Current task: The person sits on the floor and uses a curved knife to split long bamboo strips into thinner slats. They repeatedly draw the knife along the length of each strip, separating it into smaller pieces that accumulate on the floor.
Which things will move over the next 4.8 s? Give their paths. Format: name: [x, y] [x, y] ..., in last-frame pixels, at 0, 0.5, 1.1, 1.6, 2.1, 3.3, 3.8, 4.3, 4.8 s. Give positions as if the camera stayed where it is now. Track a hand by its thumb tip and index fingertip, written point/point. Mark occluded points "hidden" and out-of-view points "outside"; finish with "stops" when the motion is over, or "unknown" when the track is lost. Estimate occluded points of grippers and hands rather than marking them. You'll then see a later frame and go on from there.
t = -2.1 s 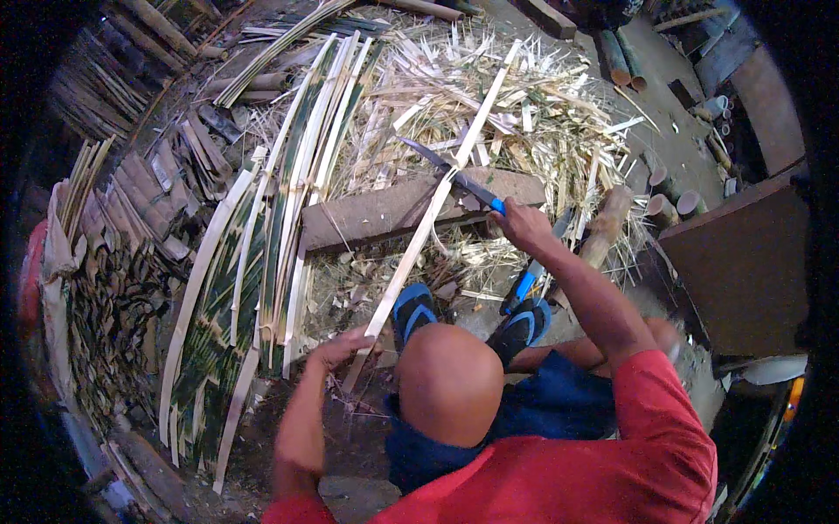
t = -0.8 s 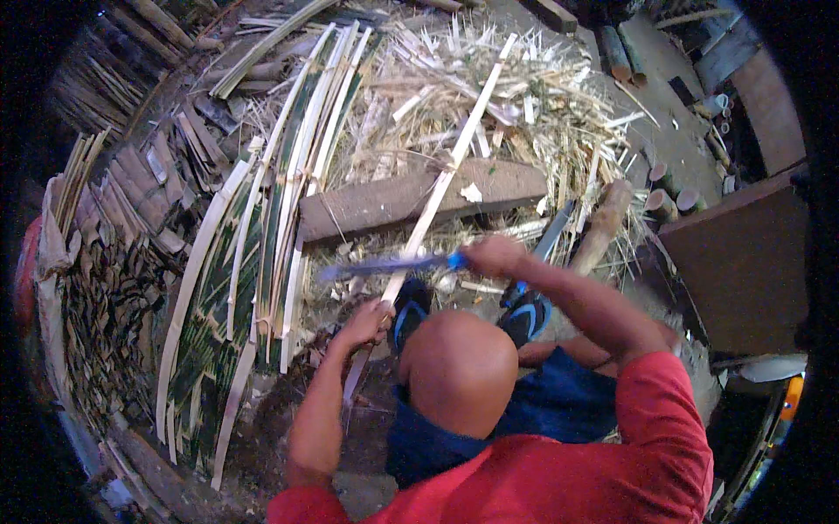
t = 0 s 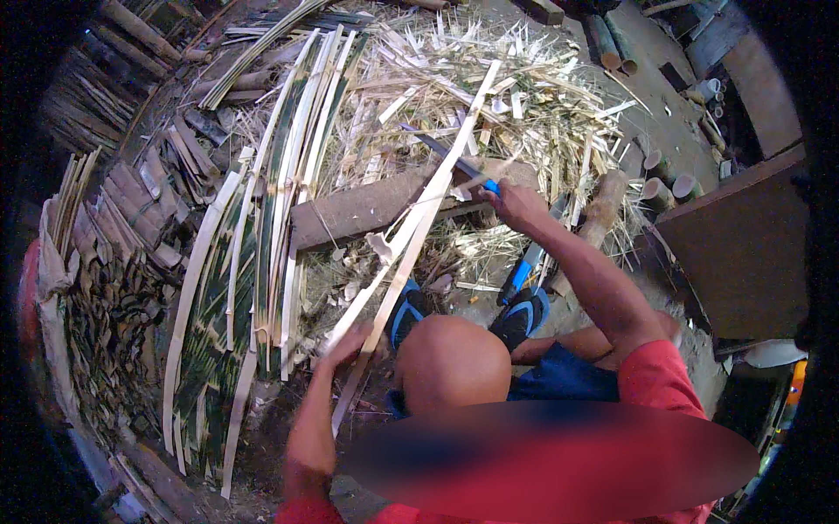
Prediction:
blue-handled knife: [461, 165] [460, 170] [436, 229] [441, 210] [484, 177] [514, 210] [502, 231] [480, 192] [446, 214]
green-backed bamboo strip: [414, 245] [405, 252] [400, 261] [395, 262] [374, 256] [471, 198] [471, 198] [383, 241] [377, 281]
pale bamboo offcut: [383, 272] hidden hidden hidden [436, 177] [501, 166] [542, 40] hidden hidden
left hand: [374, 321]/[383, 333] [370, 331]/[376, 322] [386, 300]/[390, 304] [377, 295]/[384, 302] [370, 291]/[366, 285] [463, 229]/[450, 221] [509, 129]/[531, 99] [378, 264]/[353, 236] [382, 288]/[373, 270]
right hand: [490, 196]/[507, 194] [495, 196]/[511, 193] [470, 226]/[487, 220] [475, 226]/[491, 223] [496, 218]/[509, 221] [521, 247]/[522, 242] [505, 263]/[511, 266] [497, 246]/[509, 243] [476, 253]/[493, 245]

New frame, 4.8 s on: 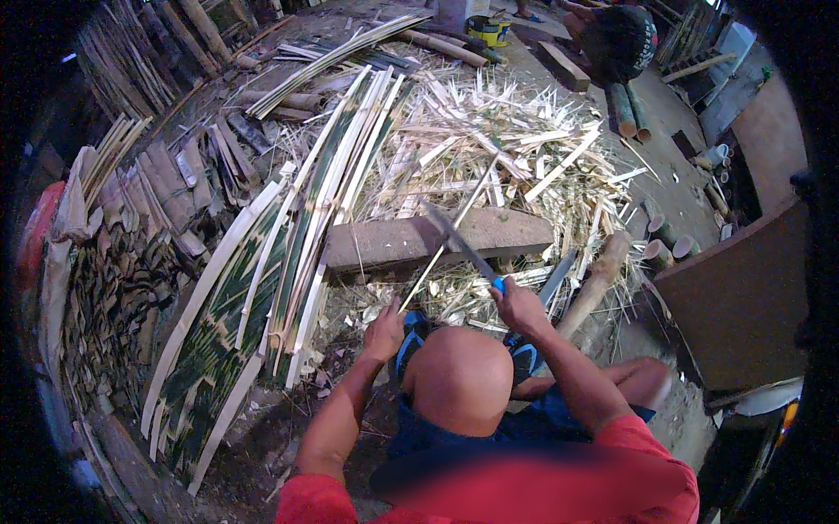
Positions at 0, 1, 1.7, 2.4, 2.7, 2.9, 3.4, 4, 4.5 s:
blue-handled knife: [471, 254] [518, 220] [423, 311] [503, 240] [486, 246] [520, 217] [427, 300] [537, 227] [455, 270]
green-backed bamboo strip: [406, 301] [387, 324] [401, 306] [386, 323] [374, 337] [373, 341] [407, 310] [369, 336] [391, 317]
left hand: [402, 313]/[396, 296] [382, 336]/[376, 331] [394, 322]/[392, 322] [381, 335]/[375, 333] [370, 348]/[366, 336] [372, 349]/[367, 335] [402, 320]/[397, 321] [370, 344]/[366, 335] [382, 332]/[376, 322]
right hand: [494, 291]/[509, 286] [536, 252]/[548, 256] [485, 323]/[491, 312] [519, 268]/[533, 268] [516, 280]/[526, 273] [535, 252]/[548, 257] [476, 327]/[481, 316] [536, 254]/[546, 255] [489, 308]/[505, 301]

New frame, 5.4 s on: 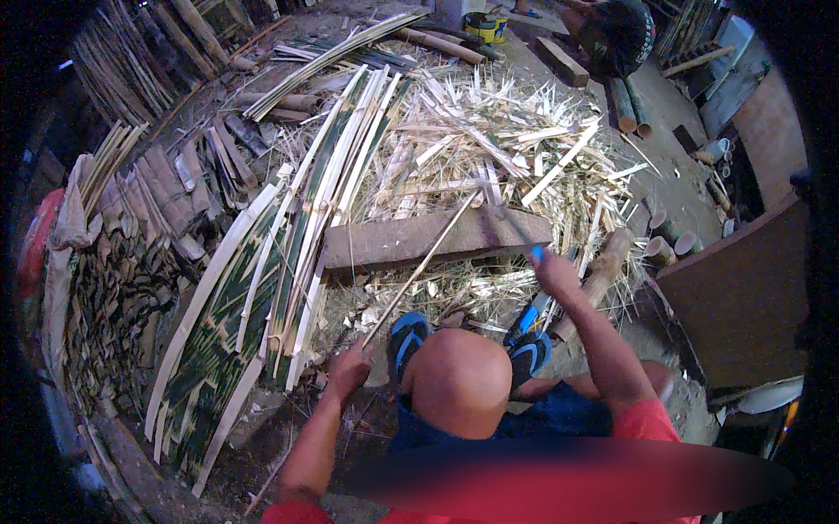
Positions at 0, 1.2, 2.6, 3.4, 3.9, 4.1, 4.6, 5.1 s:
blue-handled knife: [518, 227] [474, 245] [421, 312] [445, 272] [489, 230] [418, 314] [521, 213] [427, 304]
green-backed bamboo strip: [374, 331] [304, 320] [423, 266] [433, 259] [427, 269] [431, 265] [421, 279] [428, 265]
left hand: [366, 352]/[363, 346] [381, 290]/[351, 285] [382, 344]/[379, 348] [380, 339]/[373, 333] [366, 354]/[357, 347] [386, 335]/[375, 332] [359, 358]/[358, 354] [385, 336]/[384, 339]
right hand: [531, 257]/[544, 259] [509, 288]/[516, 281] [485, 320]/[484, 305] [491, 302]/[499, 290] [514, 260]/[529, 255] [478, 318]/[485, 308] [530, 254]/[544, 252] [485, 326]/[488, 309]

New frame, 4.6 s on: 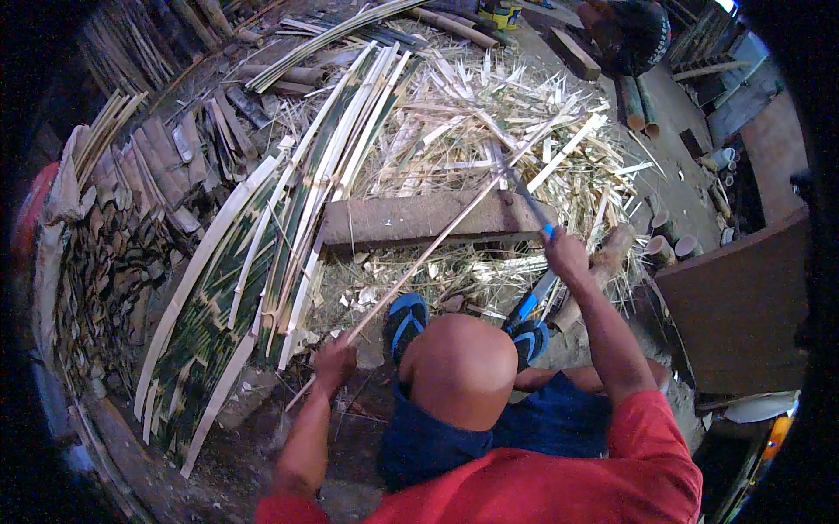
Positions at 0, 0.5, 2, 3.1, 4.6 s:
blue-handled knife: [528, 199] [428, 286] [507, 227] [500, 207] [453, 250]
green-backed bamboo strip: [422, 259] [431, 245] [397, 286] [390, 296] [394, 287]
left hand: [356, 339]/[354, 335] [383, 317]/[381, 320] [372, 322]/[368, 319] [372, 325]/[370, 320] [394, 302]/[387, 288]
right hand: [536, 241]/[549, 240] [486, 311]/[490, 294] [530, 258]/[540, 257] [516, 246]/[528, 246] [500, 287]/[512, 279]

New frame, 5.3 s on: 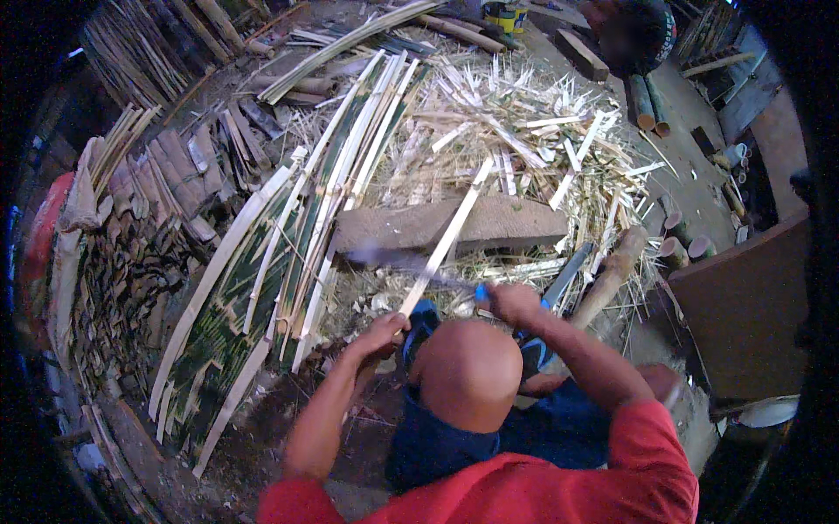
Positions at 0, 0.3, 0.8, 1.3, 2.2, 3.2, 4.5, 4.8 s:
blue-handled knife: [425, 271] [460, 259] [472, 216] [446, 263] [470, 233] [466, 253] [461, 250] [403, 259]
green-backed bamboo strip: [405, 310] [404, 319] [392, 329] [393, 319] [380, 324] [379, 324] [333, 382] [280, 420]
left hand: [403, 315]/[407, 328] [403, 320]/[406, 333] [395, 328]/[400, 343] [390, 332]/[394, 342] [387, 324]/[386, 323] [379, 331]/[377, 326] [375, 364]/[376, 349] [366, 349]/[360, 337]
right hand: [488, 293]/[491, 285] [482, 279]/[494, 273] [498, 250]/[511, 250] [502, 286]/[506, 274] [509, 270]/[522, 265] [516, 273]/[529, 259] [491, 297]/[508, 295] [447, 300]/[462, 296]

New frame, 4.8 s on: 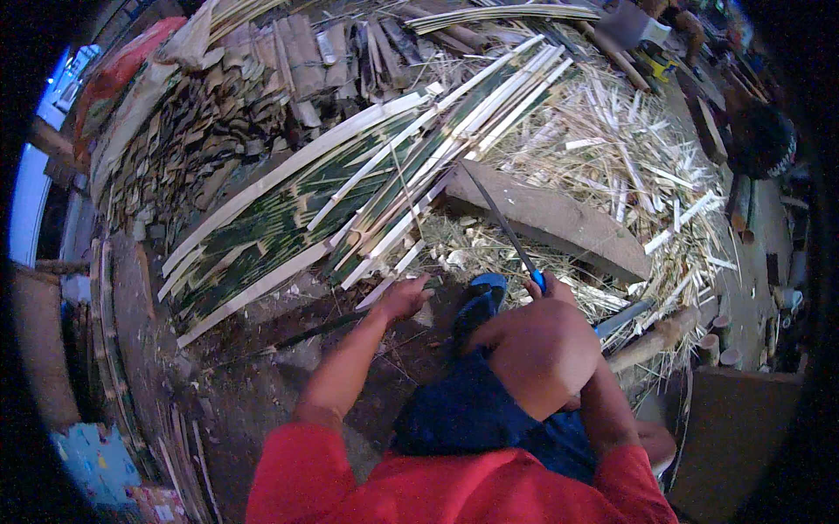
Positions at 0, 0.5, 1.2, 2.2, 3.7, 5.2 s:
blue-handled knife: [507, 229] [516, 244] [505, 239] [582, 271] [538, 233] [545, 250]
green-backed bamboo strip: [321, 327] [297, 340] stops
long pale bamboo strip: hidden hidden [447, 149] [555, 186] [577, 213] [561, 229]
left hand: [425, 296]/[422, 283] [401, 255]/[395, 235] [372, 224]/[367, 209] [480, 248]/[477, 248] [491, 282]/[488, 292] [494, 278]/[489, 287]
right hand: [530, 286]/[542, 288] [532, 292]/[544, 298] [531, 300]/[536, 297] [562, 309]/[566, 317] [556, 284]/[569, 282] [561, 289]/[573, 285]

